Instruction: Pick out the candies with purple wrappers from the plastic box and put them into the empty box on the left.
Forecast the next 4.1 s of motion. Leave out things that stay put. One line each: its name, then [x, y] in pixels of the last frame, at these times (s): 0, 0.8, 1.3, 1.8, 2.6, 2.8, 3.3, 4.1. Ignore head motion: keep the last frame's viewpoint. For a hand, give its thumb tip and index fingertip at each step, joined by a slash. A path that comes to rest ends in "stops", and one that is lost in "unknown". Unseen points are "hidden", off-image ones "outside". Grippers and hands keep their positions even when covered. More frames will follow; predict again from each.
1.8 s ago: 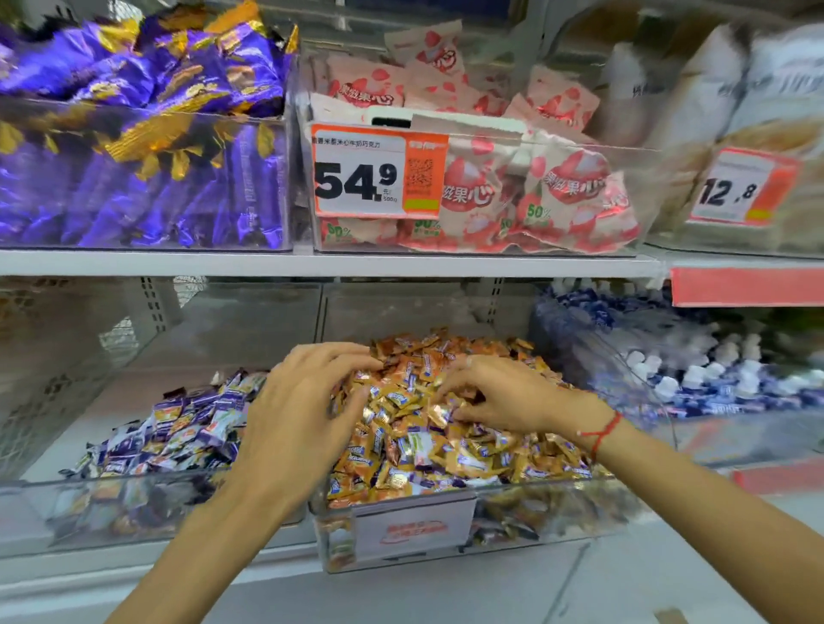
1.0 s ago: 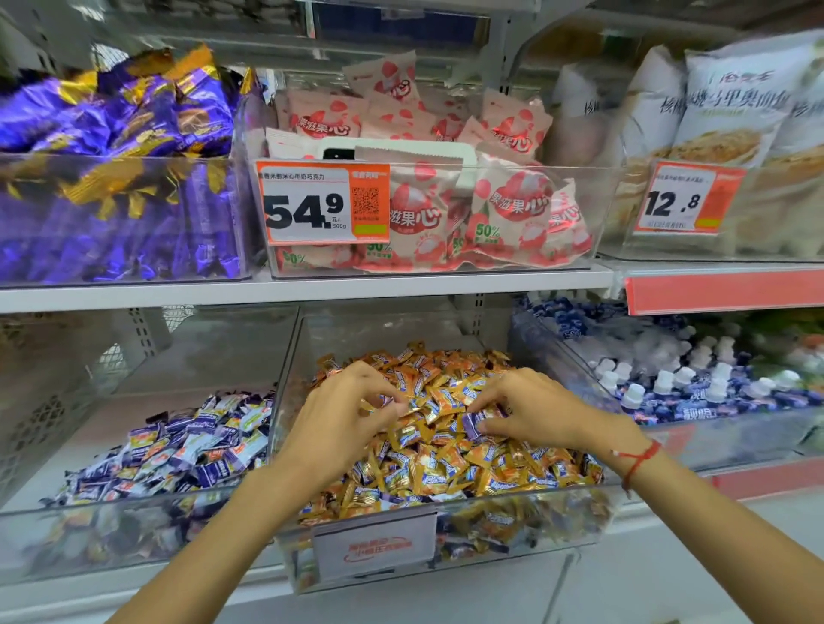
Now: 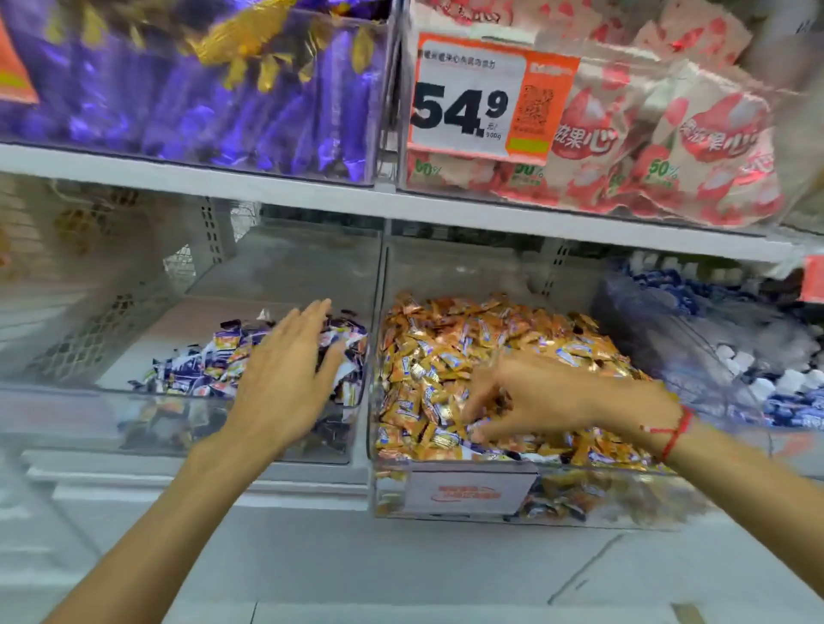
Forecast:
purple wrapped candy: hidden hidden hidden hidden hidden [405, 443] [401, 438] [367, 302]
left hand: [341, 341]/[324, 299] [415, 336]/[414, 305] [378, 324]/[374, 292] [379, 337]/[381, 299] [385, 332]/[383, 297] [385, 335]/[384, 296] [386, 331]/[381, 298] [377, 313]/[373, 271]
right hand: [465, 436]/[457, 421] [432, 333]/[428, 335] [418, 421]/[391, 402] [425, 383]/[411, 378] [418, 432]/[377, 414] [408, 415]/[409, 415] [391, 453]/[386, 426] [366, 292]/[361, 296]

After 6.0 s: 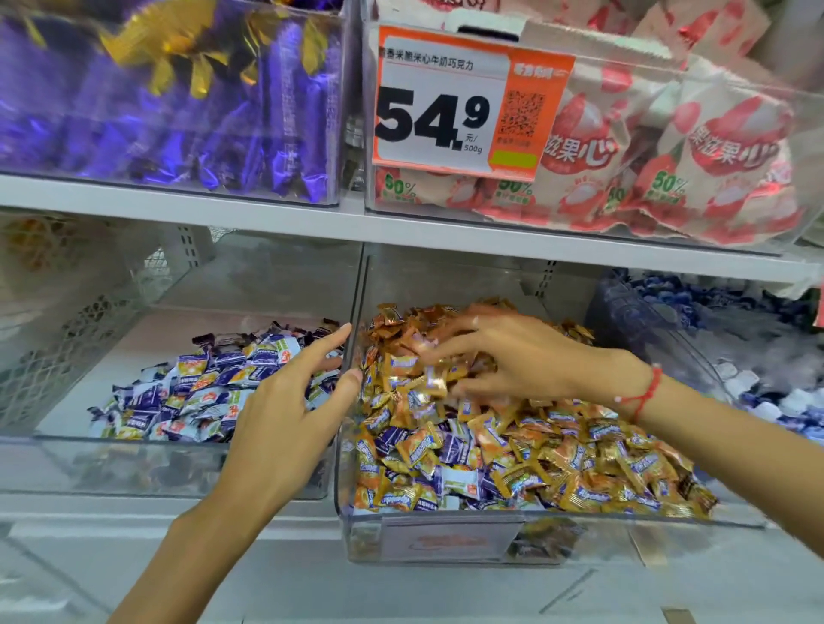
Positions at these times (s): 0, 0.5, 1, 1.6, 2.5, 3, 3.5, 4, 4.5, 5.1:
purple wrapped candy: hidden hidden hidden hidden [439, 372] [424, 365] [399, 328] [286, 325] hidden hidden
purple wrapped candy: hidden hidden hidden hidden hidden [456, 395] [452, 321] [326, 315] hidden hidden
purple wrapped candy: hidden hidden hidden hidden hidden hidden hidden hidden [434, 411] [437, 353]
left hand: [365, 366]/[352, 318] [357, 374]/[352, 324] [364, 370]/[352, 320] [360, 368]/[352, 319] [382, 364]/[400, 346] [453, 371]/[452, 326] [437, 342]/[427, 299] [324, 313]/[335, 301] [301, 366]/[334, 347] [411, 356]/[416, 334]

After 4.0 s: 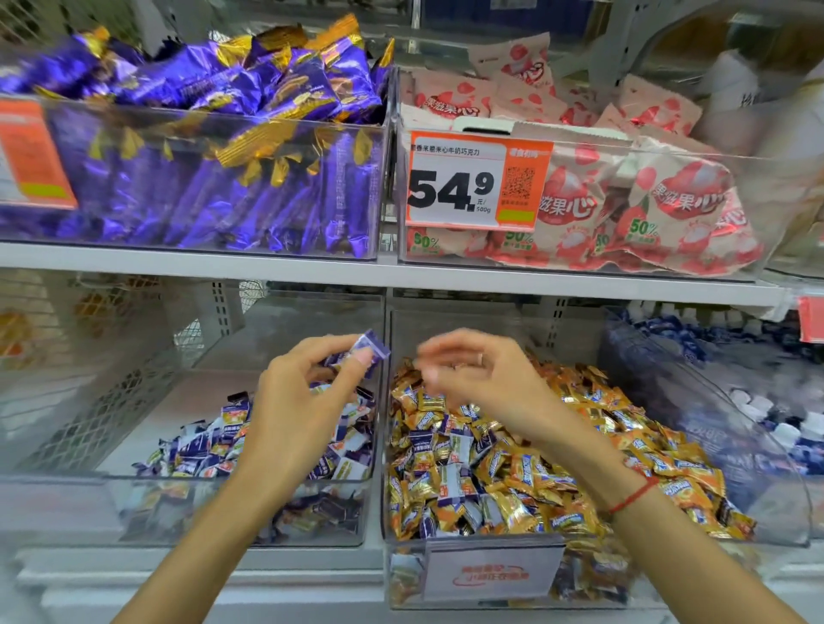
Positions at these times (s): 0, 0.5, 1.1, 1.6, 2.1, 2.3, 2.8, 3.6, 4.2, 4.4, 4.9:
purple wrapped candy: hidden [462, 450] [463, 384] hidden hidden hidden hidden hidden hidden hidden hidden
purple wrapped candy: hidden hidden hidden hidden [476, 423] [465, 384] [397, 345] hidden hidden hidden hidden
purple wrapped candy: hidden hidden hidden hidden [444, 446] [423, 402] [381, 369] hidden hidden hidden hidden
purple wrapped candy: hidden hidden hidden hidden hidden hidden hidden [439, 523] [433, 387] [430, 365] [389, 365]
left hand: [364, 350]/[375, 337] [338, 407]/[367, 387] [442, 383]/[446, 363] [424, 366]/[408, 317] [401, 409]/[411, 389] [425, 415]/[420, 357] [371, 367]/[384, 346] [345, 452]/[358, 384] [390, 366]/[381, 324] [442, 385]/[444, 354] [387, 379]/[397, 366]
right hand: [421, 377]/[413, 354] [440, 465]/[438, 450] [447, 393]/[438, 385] [463, 386]/[465, 365] [431, 458]/[442, 444] [414, 383]/[415, 394] [404, 362]/[405, 342] [423, 517]/[388, 478] [449, 388]/[443, 379] [457, 361]/[437, 357] [471, 453]/[472, 451]

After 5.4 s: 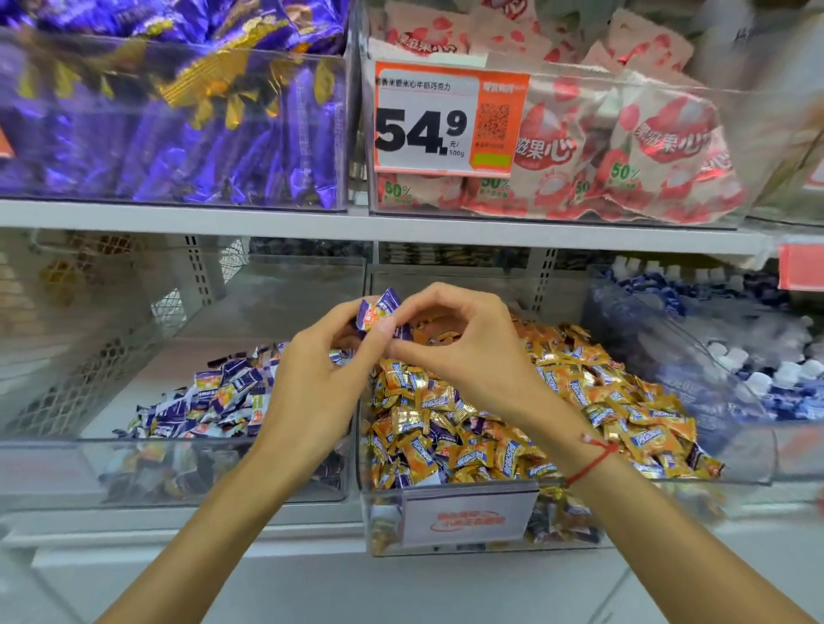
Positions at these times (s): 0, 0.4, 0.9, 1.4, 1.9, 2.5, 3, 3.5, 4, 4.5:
purple wrapped candy: hidden hidden hidden [466, 354] [433, 348] [396, 331] [352, 350] [367, 329] [308, 339] [317, 355]
purple wrapped candy: hidden hidden hidden hidden hidden hidden [401, 438] [394, 351] [338, 324] [351, 336]
purple wrapped candy: hidden hidden hidden hidden hidden hidden hidden [434, 439] [441, 444] [455, 387]
left hand: [393, 318]/[402, 300] [317, 363]/[324, 329] [393, 364]/[399, 333] [394, 357]/[404, 326] [429, 323]/[433, 314] [399, 341]/[411, 297] [358, 362]/[368, 333] [370, 326]/[392, 296] [330, 316]/[349, 303] [350, 327]/[365, 312]
right hand: [382, 344]/[389, 315] [425, 396]/[416, 370] [453, 392]/[441, 392] [453, 364]/[466, 388] [420, 375]/[428, 339] [426, 330]/[413, 324] [395, 438]/[389, 428] [410, 343]/[403, 329] [456, 443]/[425, 430] [453, 374]/[447, 382]

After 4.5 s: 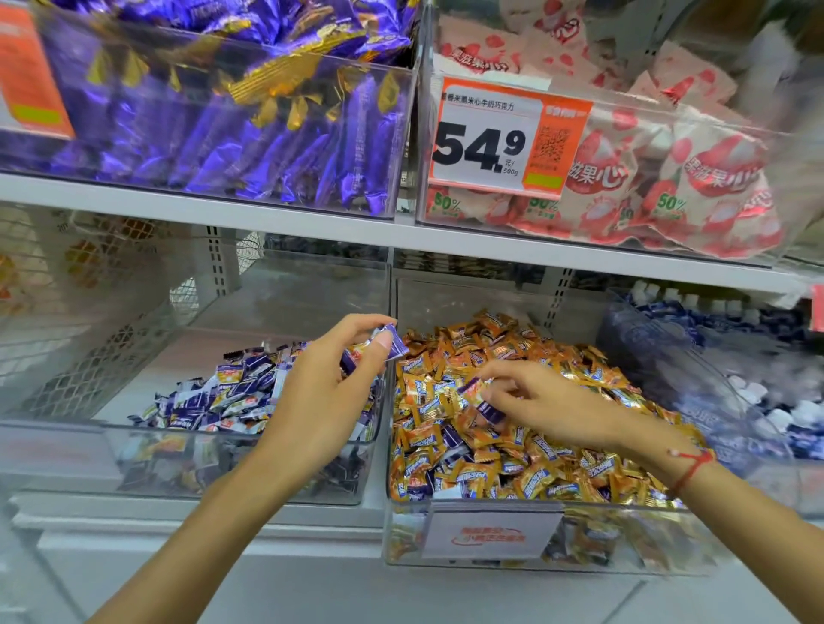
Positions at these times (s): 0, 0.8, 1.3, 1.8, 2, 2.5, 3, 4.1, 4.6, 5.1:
purple wrapped candy: [352, 359] [342, 358] [261, 333] hidden hidden hidden hidden hidden hidden hidden
purple wrapped candy: [386, 342] [376, 345] [293, 316] hidden hidden hidden hidden hidden hidden hidden
purple wrapped candy: [482, 400] [510, 399] [409, 307] hidden hidden hidden hidden hidden hidden hidden
purple wrapped candy: hidden [460, 425] [349, 316] hidden hidden hidden hidden hidden hidden hidden
purple wrapped candy: hidden hidden hidden hidden hidden [436, 477] [459, 397] [429, 347] [405, 349] [404, 350]
left hand: [388, 334]/[401, 320] [379, 334]/[393, 322] [290, 302]/[302, 291] [361, 401]/[368, 351] [355, 390]/[363, 354] [400, 350]/[404, 333] [404, 361]/[417, 352] [439, 341]/[439, 329] [408, 353]/[412, 349] [407, 355]/[410, 345]
right hand: [477, 387]/[470, 394] [482, 414]/[510, 436] [380, 317]/[371, 332] [406, 356]/[386, 329] [454, 417]/[429, 394] [426, 488]/[393, 441] [439, 402]/[426, 362] [447, 343]/[424, 361] unknown

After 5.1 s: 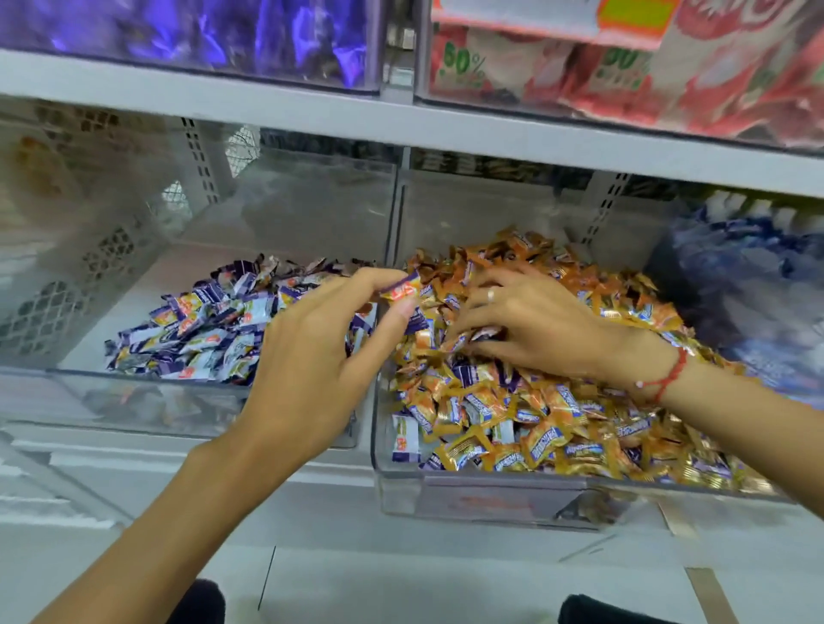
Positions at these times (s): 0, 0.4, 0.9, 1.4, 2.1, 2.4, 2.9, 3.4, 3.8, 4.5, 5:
purple wrapped candy: [400, 288] [405, 275] [384, 256] hidden hidden hidden hidden hidden hidden hidden hidden
purple wrapped candy: [479, 337] [487, 305] [451, 291] hidden hidden hidden hidden hidden hidden hidden hidden
purple wrapped candy: [406, 437] [406, 437] [406, 437] [406, 437] [428, 360] [442, 302] [395, 275] [392, 255] [305, 232] hidden hidden
purple wrapped candy: hidden hidden hidden hidden hidden hidden [460, 399] [448, 255] [332, 232] hidden hidden
left hand: [403, 297]/[410, 280] [411, 282]/[423, 274] [387, 254]/[393, 252] [272, 251]/[275, 217] [408, 318]/[419, 261] [460, 335]/[452, 273] [415, 290]/[412, 263] [402, 255]/[429, 232] [347, 241]/[348, 220] [390, 315]/[403, 264] [387, 318]/[406, 264]
right hand: [460, 357]/[446, 340] [471, 326]/[463, 293] [461, 263]/[442, 273] [357, 235]/[341, 227] [423, 372]/[415, 357] [452, 292]/[412, 305] [456, 405]/[450, 396] [445, 276]/[447, 255] [409, 298]/[384, 239] unknown

